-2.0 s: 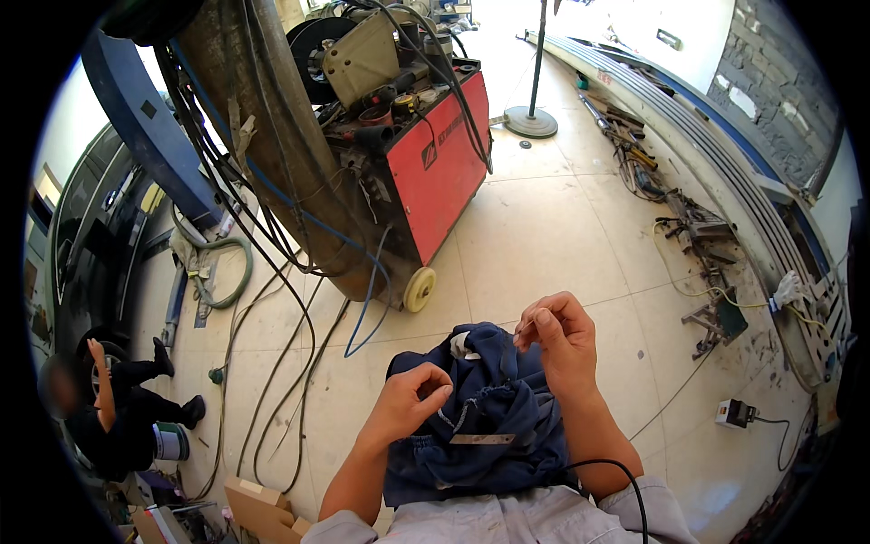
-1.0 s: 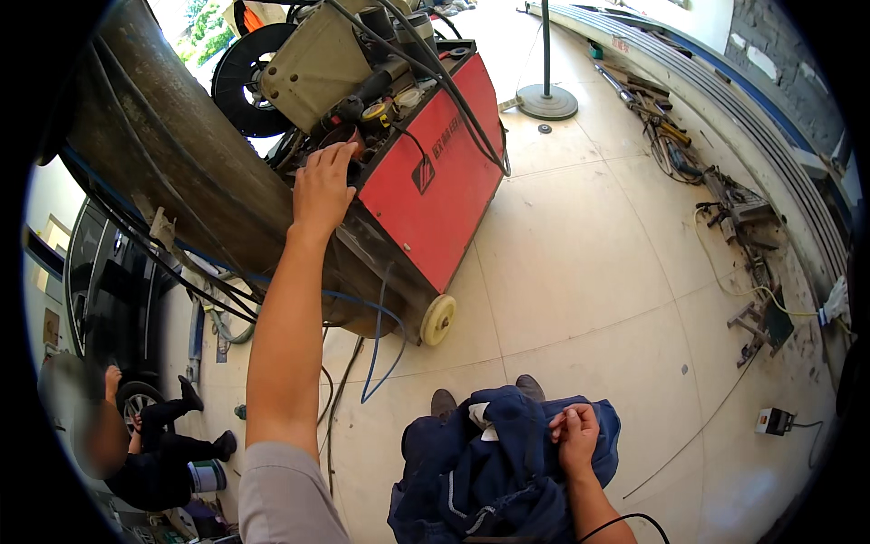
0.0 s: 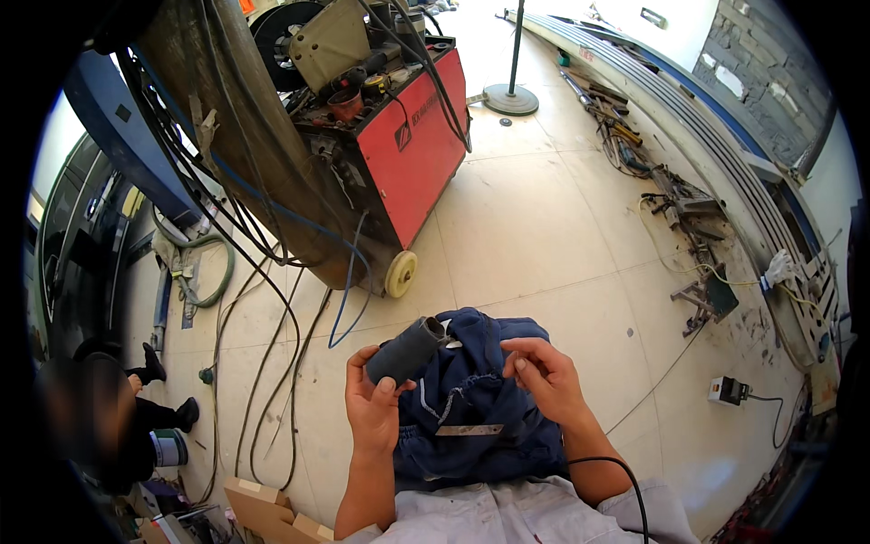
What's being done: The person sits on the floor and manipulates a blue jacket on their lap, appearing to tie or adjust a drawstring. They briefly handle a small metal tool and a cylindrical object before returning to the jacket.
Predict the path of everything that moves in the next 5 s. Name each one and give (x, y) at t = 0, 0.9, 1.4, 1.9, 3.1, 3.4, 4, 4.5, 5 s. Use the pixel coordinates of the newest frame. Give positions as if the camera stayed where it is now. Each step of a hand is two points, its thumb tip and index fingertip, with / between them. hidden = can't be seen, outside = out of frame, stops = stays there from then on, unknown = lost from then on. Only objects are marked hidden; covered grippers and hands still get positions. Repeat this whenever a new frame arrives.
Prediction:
dark thread spool: (405, 352) (453, 386) (425, 374) (420, 378) (487, 390) (483, 391) (484, 400) (492, 385) (581, 346)
left hand: (391, 378)/(374, 347) (445, 412)/(427, 386) (408, 398)/(398, 375) (410, 404)/(394, 377) (424, 359)/(435, 368) (420, 361)/(433, 369) (474, 410)/(473, 401) (376, 351)/(392, 374) (240, 334)/(251, 354)
right hand: (518, 360)/(508, 341) (480, 394)/(487, 387) (483, 396)/(489, 388) (513, 362)/(510, 358) (507, 385)/(491, 375) (509, 384)/(491, 376) (518, 393)/(489, 387) (512, 392)/(510, 370) (603, 328)/(594, 331)

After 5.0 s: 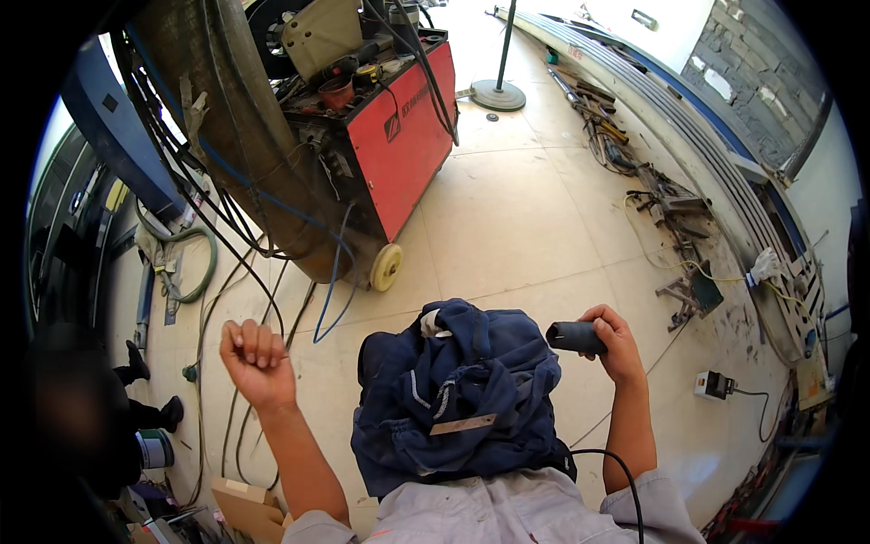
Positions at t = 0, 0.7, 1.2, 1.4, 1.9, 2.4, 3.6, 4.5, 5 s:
dark thread spool: (576, 336) (660, 303) (714, 308) (692, 285) (654, 285) (619, 289) (585, 343) (568, 321) (553, 339)
left hand: (226, 326)/(238, 347) (122, 351)/(128, 360) (147, 343)/(153, 343) (163, 364)/(149, 350) (604, 330)/(593, 313) (550, 319)/(528, 344) (257, 242)/(285, 275) (150, 261)/(173, 279) (138, 262)/(161, 281)
right hand: (596, 319)/(586, 322) (679, 276)/(662, 285) (730, 292)/(713, 296) (716, 266)/(702, 272) (685, 246)/(665, 248) (651, 268)/(628, 278) (612, 334)/(582, 320) (580, 330)/(578, 309) (566, 356)/(564, 321)

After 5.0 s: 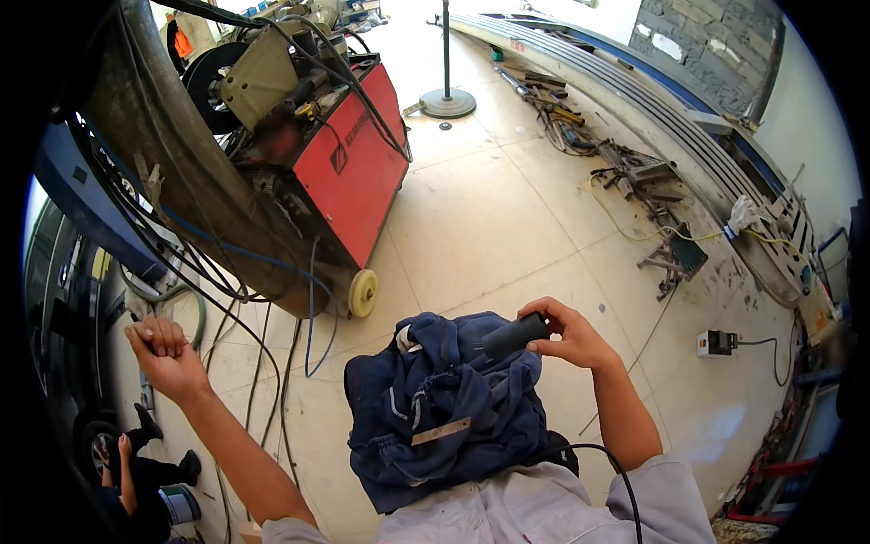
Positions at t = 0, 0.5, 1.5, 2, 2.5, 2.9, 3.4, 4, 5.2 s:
dark thread spool: (515, 336) (529, 321) (633, 303) (671, 232) (655, 209) (633, 202) (595, 326) (530, 375) (518, 399)
left hand: (127, 325)/(148, 340) (139, 353)/(158, 363) (117, 394)/(132, 397) (140, 409)/(151, 412) (138, 412)/(148, 412) (234, 346)/(201, 314) (541, 285)/(532, 303) (495, 169)/(498, 207) unknown
right hand: (532, 350)/(523, 316) (548, 334)/(543, 295) (630, 255)/(609, 276) (677, 208)/(653, 203) (668, 197)/(676, 202) (669, 189)/(653, 191) (625, 295)/(587, 275) (549, 342)/(505, 329) (523, 384)/(506, 364)

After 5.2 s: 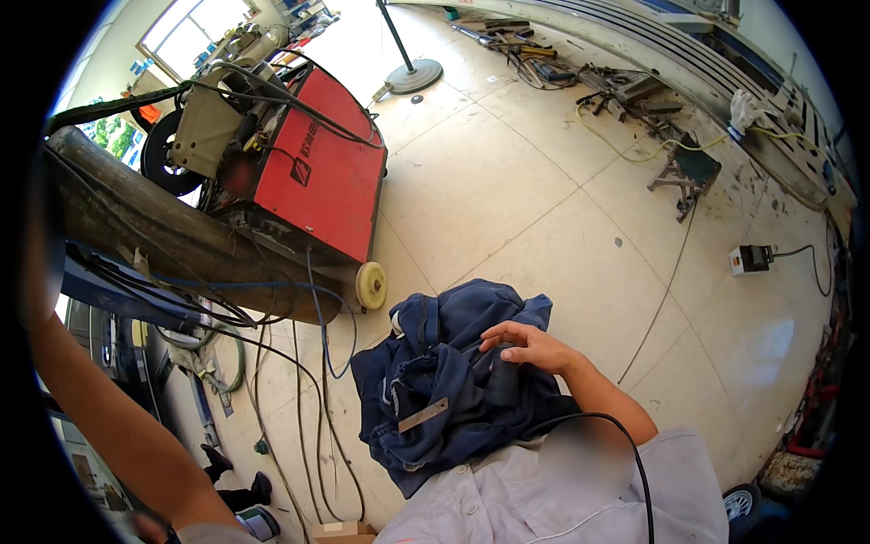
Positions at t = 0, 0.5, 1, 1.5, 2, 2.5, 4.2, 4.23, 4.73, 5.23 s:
dark thread spool: (504, 373) (499, 363) (591, 287) (642, 200) (611, 153) (527, 228) (303, 208) (288, 204) (226, 200) (209, 215)
right hand: (503, 356)/(487, 336) (506, 359)/(488, 327) (615, 274)/(589, 273) (665, 187)/(663, 201) (654, 138)/(620, 146) (589, 179)/(549, 194) (336, 194)/(349, 187) (321, 190)/(333, 182) (243, 193)/(236, 173) (319, 378)/(328, 385)

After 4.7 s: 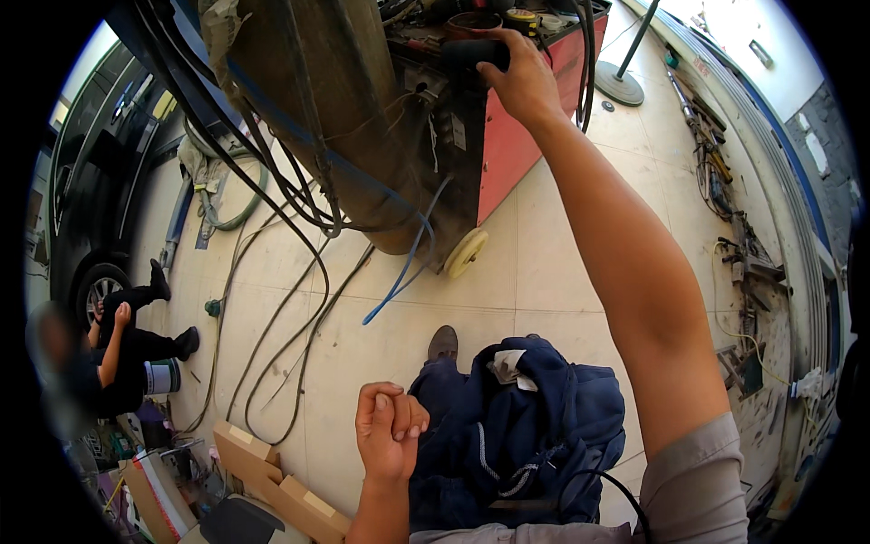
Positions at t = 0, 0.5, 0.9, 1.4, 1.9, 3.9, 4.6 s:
left hand: (379, 394)/(399, 393) (271, 393)/(291, 385) (284, 377)/(292, 369) (705, 484)/(743, 439) (517, 308)/(520, 344) (321, 345)/(328, 362) (531, 472)/(500, 469)
right hand: (480, 64)/(494, 32) (472, 445)/(464, 444) (756, 393)/(746, 407) (715, 467)/(714, 466) (765, 432)/(753, 442) unknown

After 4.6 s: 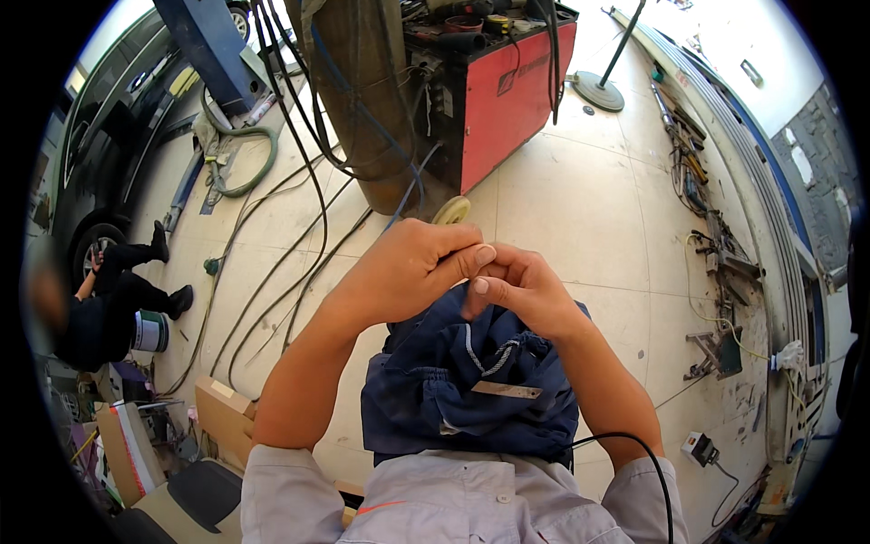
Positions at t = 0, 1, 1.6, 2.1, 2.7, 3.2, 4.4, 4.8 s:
left hand: (488, 252)/(465, 272) (397, 312)/(400, 312) (406, 296)/(405, 294) (402, 305)/(400, 303) (404, 326)/(401, 319) (392, 329)/(391, 328) (372, 328)/(370, 329) (363, 324)/(361, 323)
right hand: (484, 277)/(470, 259) (582, 258)/(589, 274) (447, 295)/(436, 267) (430, 302)/(434, 303) (427, 304)/(431, 305) (422, 317)/(426, 312) (410, 294)/(410, 289) (390, 318)/(386, 314)

